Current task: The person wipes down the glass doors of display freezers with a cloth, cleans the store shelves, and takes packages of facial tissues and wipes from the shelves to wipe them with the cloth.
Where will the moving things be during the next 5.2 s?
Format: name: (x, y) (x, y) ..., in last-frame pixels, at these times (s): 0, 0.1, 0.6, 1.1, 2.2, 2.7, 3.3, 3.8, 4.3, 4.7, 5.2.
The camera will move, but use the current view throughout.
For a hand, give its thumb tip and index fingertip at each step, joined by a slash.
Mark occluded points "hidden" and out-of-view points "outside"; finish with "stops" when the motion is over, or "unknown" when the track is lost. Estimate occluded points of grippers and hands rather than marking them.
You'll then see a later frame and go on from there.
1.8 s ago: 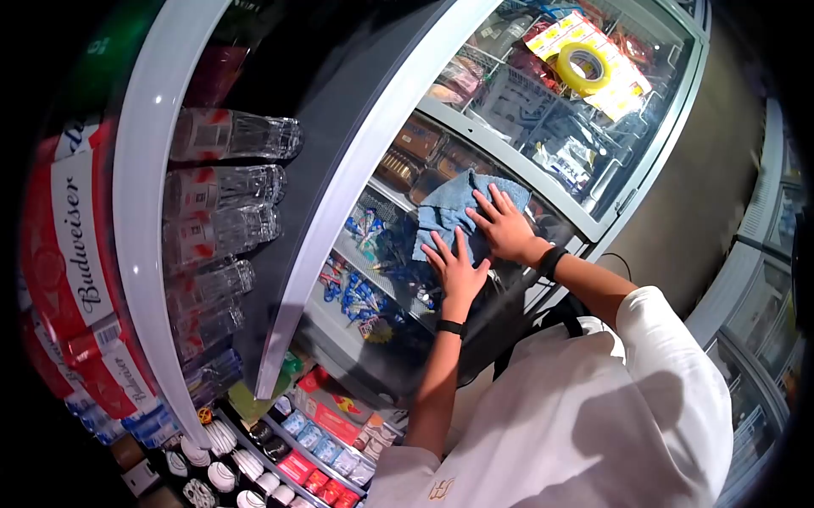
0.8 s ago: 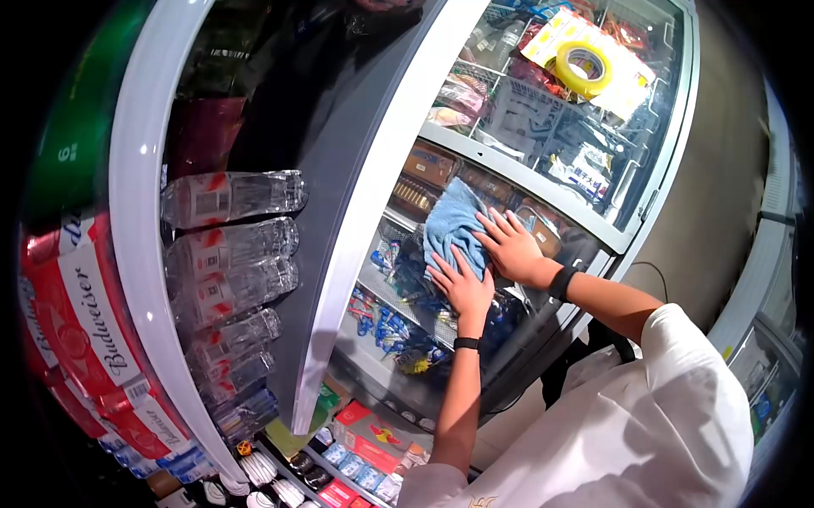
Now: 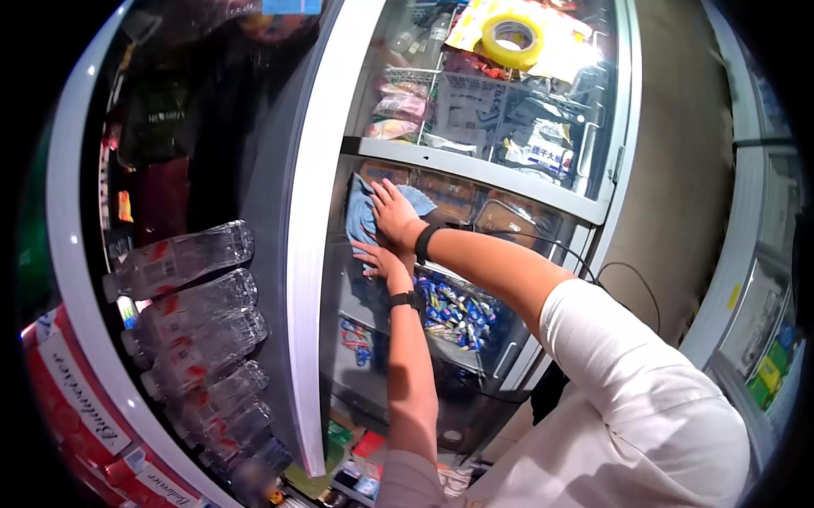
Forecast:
blue cleaning cloth: (375, 210) (387, 212) (525, 277) (618, 207) (634, 50) outside hidden hidden hidden hidden hidden
left hand: (391, 234)/(352, 244) (417, 253)/(378, 240) (547, 320)/(527, 300) (612, 239)/(607, 206) (648, 77)/(636, 52) outside unknown
right hand: (378, 222)/(372, 203) (396, 241)/(394, 221) (542, 318)/(539, 300) (617, 246)/(613, 224) (643, 68)/(626, 70) outside unknown

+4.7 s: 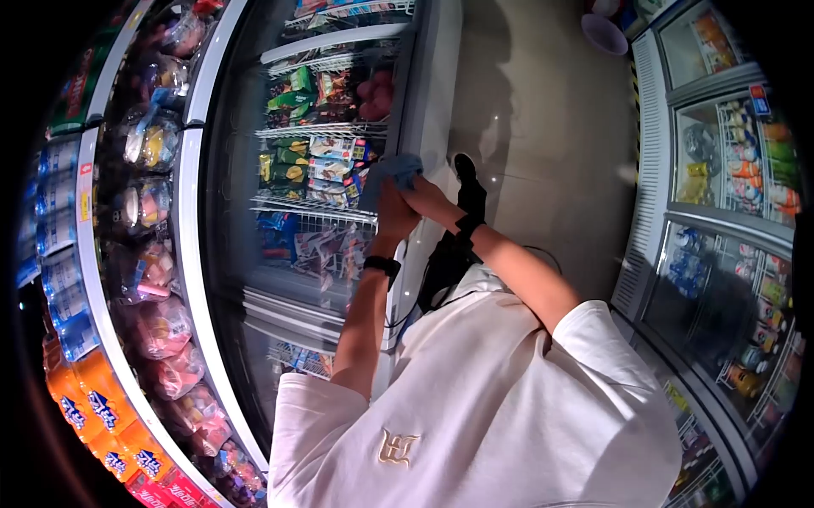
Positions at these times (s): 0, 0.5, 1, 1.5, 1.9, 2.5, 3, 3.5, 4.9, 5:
blue cleaning cloth: (392, 174) (401, 98) (408, 43) (412, 31) (413, 0) outside outside outside outside outside
left hand: (421, 207)/(391, 177) (421, 124)/(400, 98) (431, 66)/(412, 45) (427, 51)/(411, 34) (445, 15)/(413, 2) outside outside outside outside outside
right hand: (400, 187)/(408, 184) (408, 105)/(422, 107) (417, 44)/(423, 45) (424, 27)/(435, 18) outside outside outside outside outside outside

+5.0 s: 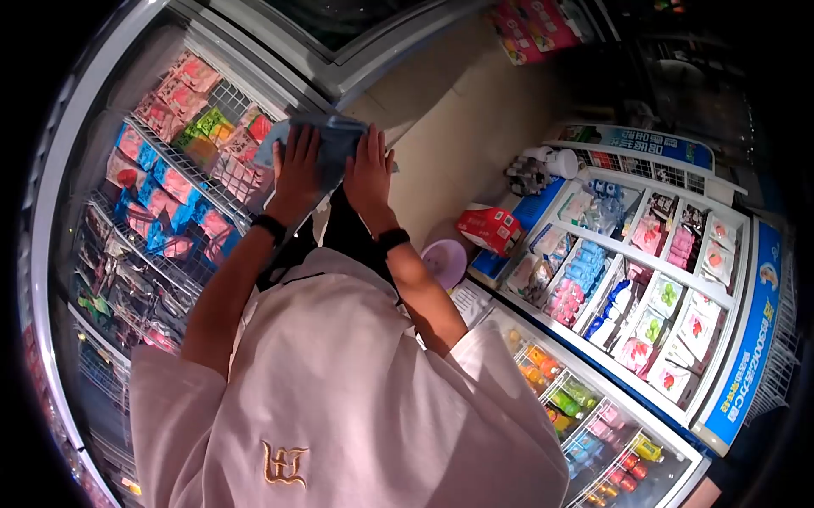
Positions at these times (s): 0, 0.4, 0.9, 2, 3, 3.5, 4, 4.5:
blue cleaning cloth: (323, 146) (324, 132) (386, 28) outside outside outside outside outside
left hand: (320, 165)/(315, 131) (314, 148)/(318, 126) (369, 69)/(373, 44) (476, 6)/outside outside outside outside outside
right hand: (348, 157)/(363, 134) (353, 135)/(357, 128) (406, 33)/(409, 23) (477, 1)/outside outside outside outside outside

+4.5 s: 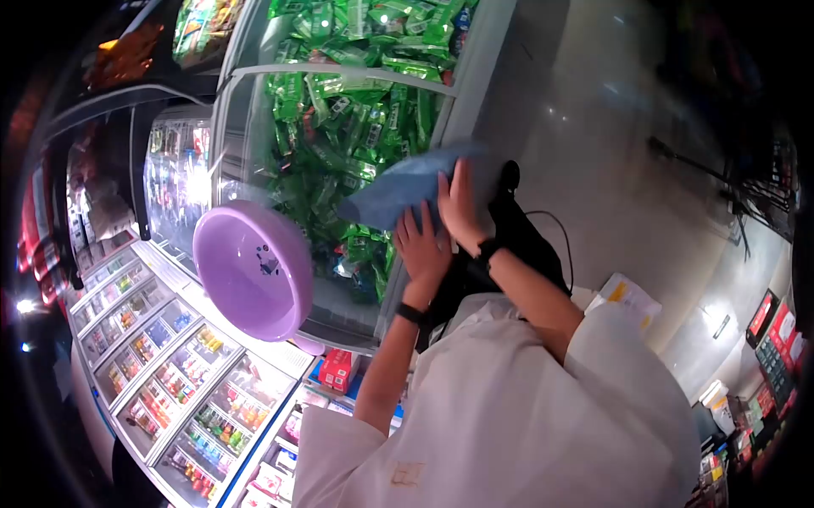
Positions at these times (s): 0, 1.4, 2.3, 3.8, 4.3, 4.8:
blue cleaning cloth: (413, 184) (378, 1) outside outside outside outside
left hand: (444, 230)/(421, 203) (374, 27)/(349, 22) outside (482, 2)/outside (464, 7)/(451, 1) outside
right hand: (440, 175)/(460, 154) outside outside outside outside outside

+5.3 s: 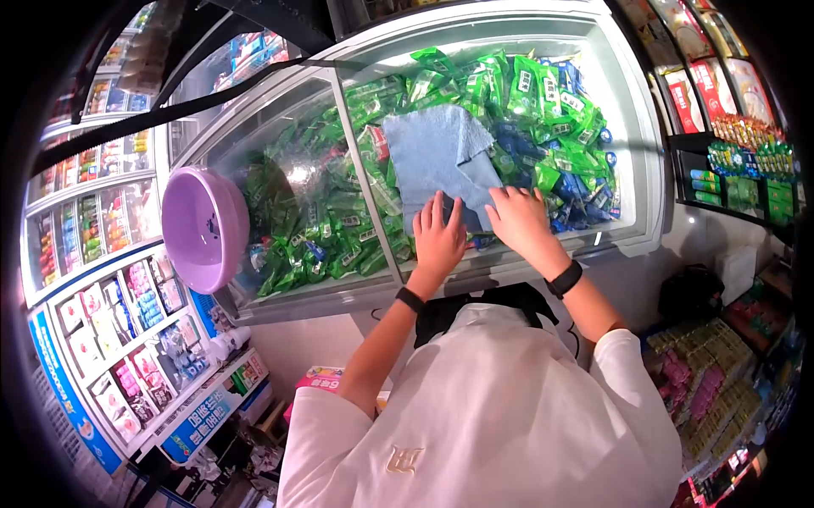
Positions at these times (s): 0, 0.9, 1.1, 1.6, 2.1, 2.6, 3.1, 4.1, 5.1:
blue cleaning cloth: (443, 163) (465, 133) (469, 63) (510, 76) (573, 97) (583, 98) (559, 135) (392, 141) (526, 233)
left hand: (462, 225)/(459, 197) (441, 164)/(421, 132) (448, 90)/(429, 59) (490, 99)/(475, 63) (548, 115)/(552, 81) (568, 122)/(578, 88) (543, 163)/(554, 130) (395, 173)/(367, 152) (497, 272)/(516, 246)
right hand: (495, 212)/(497, 199) (490, 158)/(505, 129) (495, 71)/(511, 48) (544, 89)/(546, 64) (601, 117)/(603, 96) (608, 130)/(605, 108) (584, 178)/(580, 158) (415, 171)/(414, 145) (523, 276)/(529, 264)

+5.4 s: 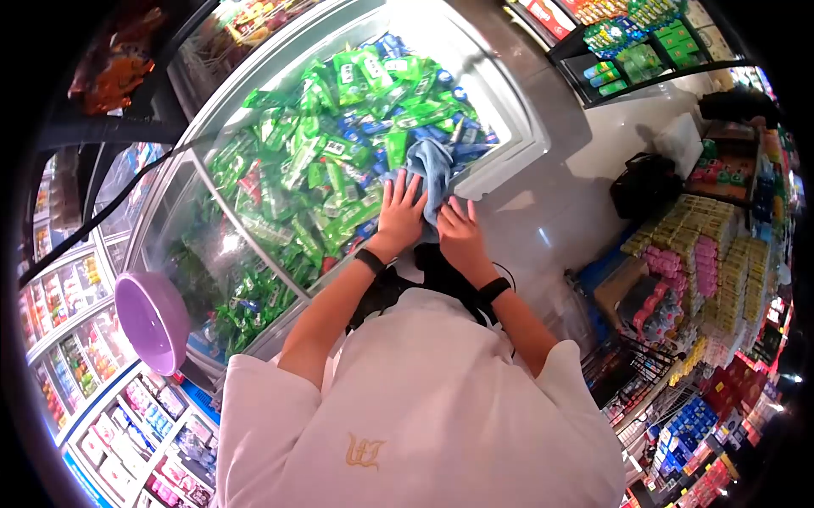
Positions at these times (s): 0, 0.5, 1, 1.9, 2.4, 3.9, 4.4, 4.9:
blue cleaning cloth: (429, 174) (512, 145) (533, 115) (517, 67) (557, 17) outside outside outside
left hand: (420, 216)/(426, 188) (504, 188)/(506, 155) (541, 135)/(534, 106) (543, 94)/(522, 78) (581, 45)/(571, 23) outside outside outside
right hand: (443, 224)/(442, 211) (521, 171)/(536, 153) (547, 129)/(541, 123) (538, 81)/(533, 91) (565, 36)/(556, 34) outside outside outside

